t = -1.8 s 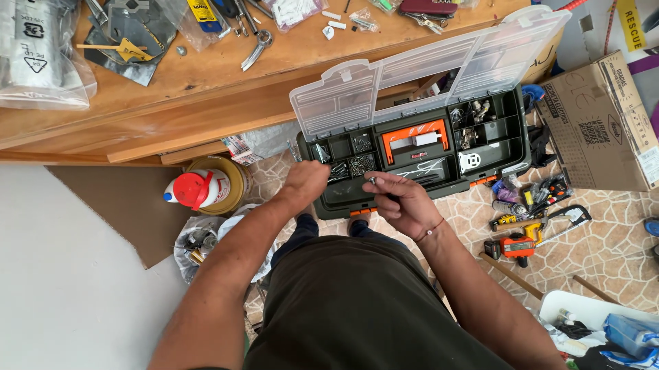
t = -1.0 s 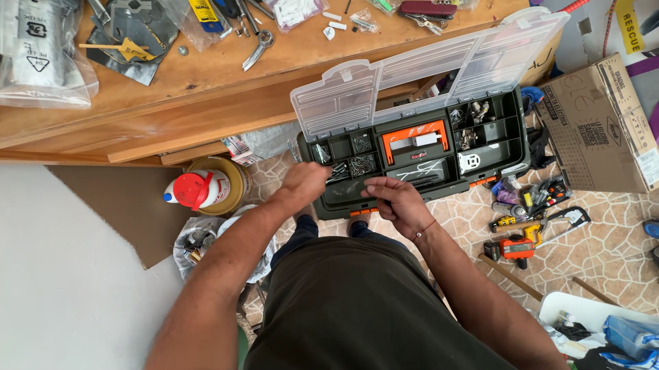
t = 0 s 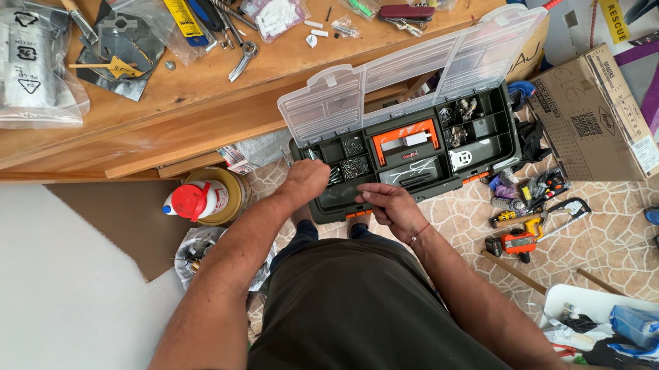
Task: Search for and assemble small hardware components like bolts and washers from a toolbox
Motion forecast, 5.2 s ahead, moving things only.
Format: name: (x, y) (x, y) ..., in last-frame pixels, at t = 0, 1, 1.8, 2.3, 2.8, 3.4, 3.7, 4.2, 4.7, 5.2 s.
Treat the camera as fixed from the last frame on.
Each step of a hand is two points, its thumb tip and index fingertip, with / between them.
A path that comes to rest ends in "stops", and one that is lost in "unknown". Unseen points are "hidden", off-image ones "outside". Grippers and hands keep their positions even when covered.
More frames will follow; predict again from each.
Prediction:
left hand: (324, 180)/(316, 184) (332, 162)/(343, 153) (332, 162)/(344, 152) (334, 167)/(343, 156) (338, 169)/(347, 158) (334, 165)/(342, 156) (332, 166)/(342, 156) (333, 166)/(341, 156) (332, 166)/(341, 156) (336, 169)/(343, 159)
right hand: (364, 196)/(358, 189) (364, 172)/(357, 155) (361, 173)/(350, 165) (349, 185)/(356, 166) (353, 180)/(357, 163) (354, 178)/(355, 163) (357, 176)/(355, 164) (358, 176)/(355, 167) (357, 174)/(352, 167) (358, 172)/(351, 169)

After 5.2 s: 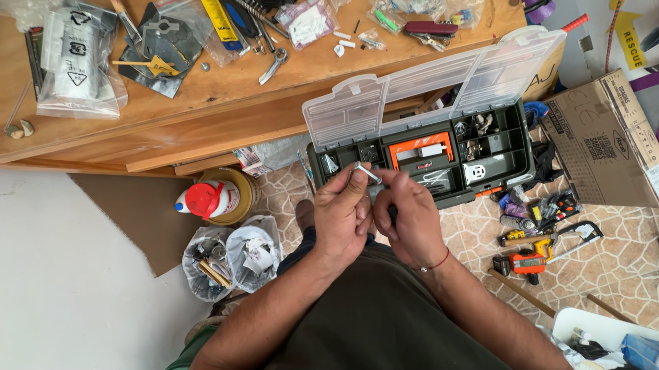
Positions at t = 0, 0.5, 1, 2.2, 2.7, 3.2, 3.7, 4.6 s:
silver bolt: (368, 172) (371, 171) (370, 169) (392, 174) (390, 188) (383, 189) (415, 159) hidden
left hand: (361, 173)/(368, 164) (364, 171)/(373, 162) (364, 170)/(370, 161) (360, 159)/(381, 158) (374, 170)/(392, 180) (360, 176)/(389, 176) (324, 153)/(353, 144) (262, 159)/(278, 149)
right hand: (383, 177)/(375, 174) (386, 181)/(376, 179) (385, 176)/(373, 177) (395, 177)/(399, 167) (381, 187)/(387, 175) (384, 186)/(390, 179) (403, 167)/(406, 163) (345, 182)/(343, 177)

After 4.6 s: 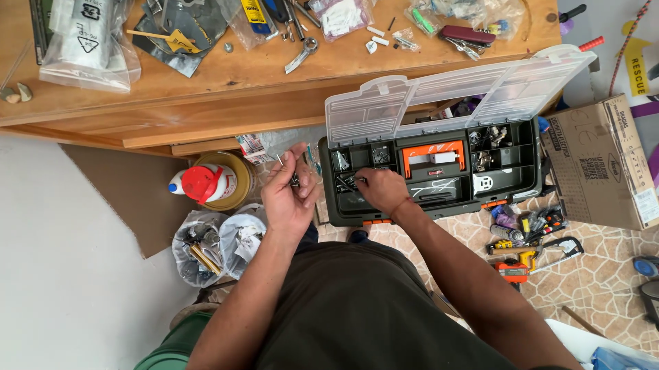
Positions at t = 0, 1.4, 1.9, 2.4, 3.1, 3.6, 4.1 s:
handful of small metal nuts and washers: (295, 182) (324, 194) (330, 195) stops
left hand: (287, 153)/(304, 143) (322, 167)/(335, 161) (329, 169)/(342, 163) (328, 168)/(339, 162) (341, 187)/(347, 162) (335, 179)/(343, 160) (334, 177)/(343, 160)
right hand: (358, 181)/(356, 176) (394, 178)/(390, 175) (399, 188)/(384, 173) (385, 207)/(381, 180) (385, 201)/(384, 177) (382, 203)/(385, 176) (378, 209)/(378, 186)

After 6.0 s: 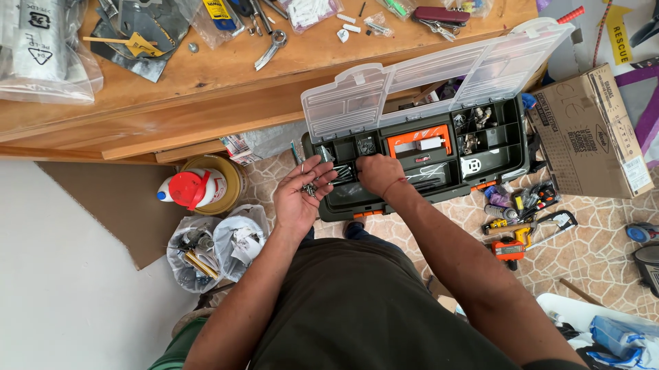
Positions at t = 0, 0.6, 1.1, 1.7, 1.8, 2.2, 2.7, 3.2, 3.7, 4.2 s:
handful of small metal nuts and washers: (309, 189) (308, 190) (329, 195) (346, 207) (346, 208) hidden hidden hidden hidden hidden
small metal nut: hidden (362, 168) (371, 171) (374, 178) (374, 178) (391, 162) (383, 173) (383, 182) stops
left hand: (313, 175)/(319, 158) (310, 171)/(318, 159) (340, 171)/(345, 170) (367, 178)/(371, 177) (366, 178)/(371, 177) (325, 162)/(330, 181) (335, 182)/(339, 178) (339, 179)/(341, 180) (332, 179)/(327, 185) (329, 183)/(326, 191)
right hand: (361, 172)/(358, 172) (365, 167)/(363, 165) (376, 172)/(372, 171) (375, 182)/(373, 169) (373, 181)/(370, 167) (395, 164)/(391, 158) (388, 172)/(383, 171) (383, 183)/(382, 180) stops

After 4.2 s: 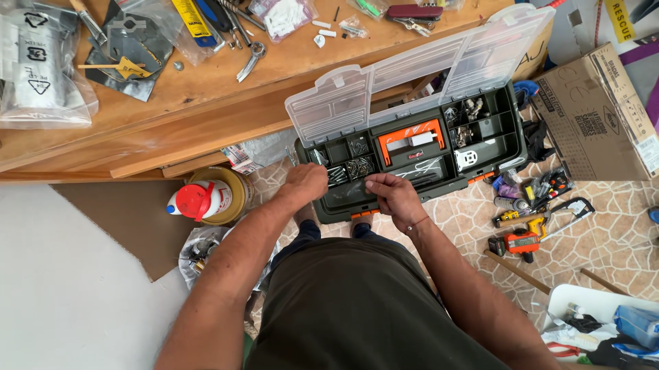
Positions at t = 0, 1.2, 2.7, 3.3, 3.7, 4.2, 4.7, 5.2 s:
handful of small metal nuts and washers: hidden hidden hidden hidden hidden hidden (312, 196) (333, 184)
small metal nut: (367, 182) (361, 166) (379, 169) (363, 163) (354, 160) (363, 172) (362, 168) hidden
thin silver bolt: hidden (350, 165) (363, 160) (360, 159) (332, 155) (324, 179) hidden hidden
left hand: (322, 184)/(319, 192) (356, 169)/(356, 162) (359, 158)/(375, 151) (357, 157)/(371, 153) (322, 147)/(333, 145) (327, 180)/(324, 179) (312, 172)/(323, 173) (312, 152)/(342, 162)
right hand: (368, 184)/(366, 180) (364, 170)/(365, 159) (380, 172)/(381, 158) (374, 166)/(372, 160) (357, 162)/(354, 157) (365, 176)/(363, 168) (365, 169)/(365, 165) (395, 156)/(375, 166)

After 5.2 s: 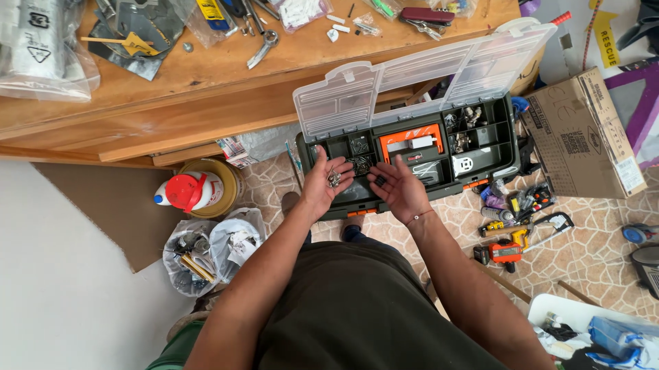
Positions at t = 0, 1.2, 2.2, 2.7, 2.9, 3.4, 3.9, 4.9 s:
left hand: (317, 146)/(344, 159) (340, 139)/(352, 151) (321, 138)/(347, 137) (306, 139)/(333, 137) (322, 138)/(348, 136) (369, 164)/(370, 151) (368, 165)/(366, 154) (334, 177)/(330, 181)
right hand: (397, 156)/(376, 165) (391, 173)/(380, 177) (372, 172)/(371, 169) (372, 165)/(371, 163) (376, 169)/(374, 167) (383, 168)/(382, 168) (378, 169)/(373, 165) (384, 181)/(384, 177)

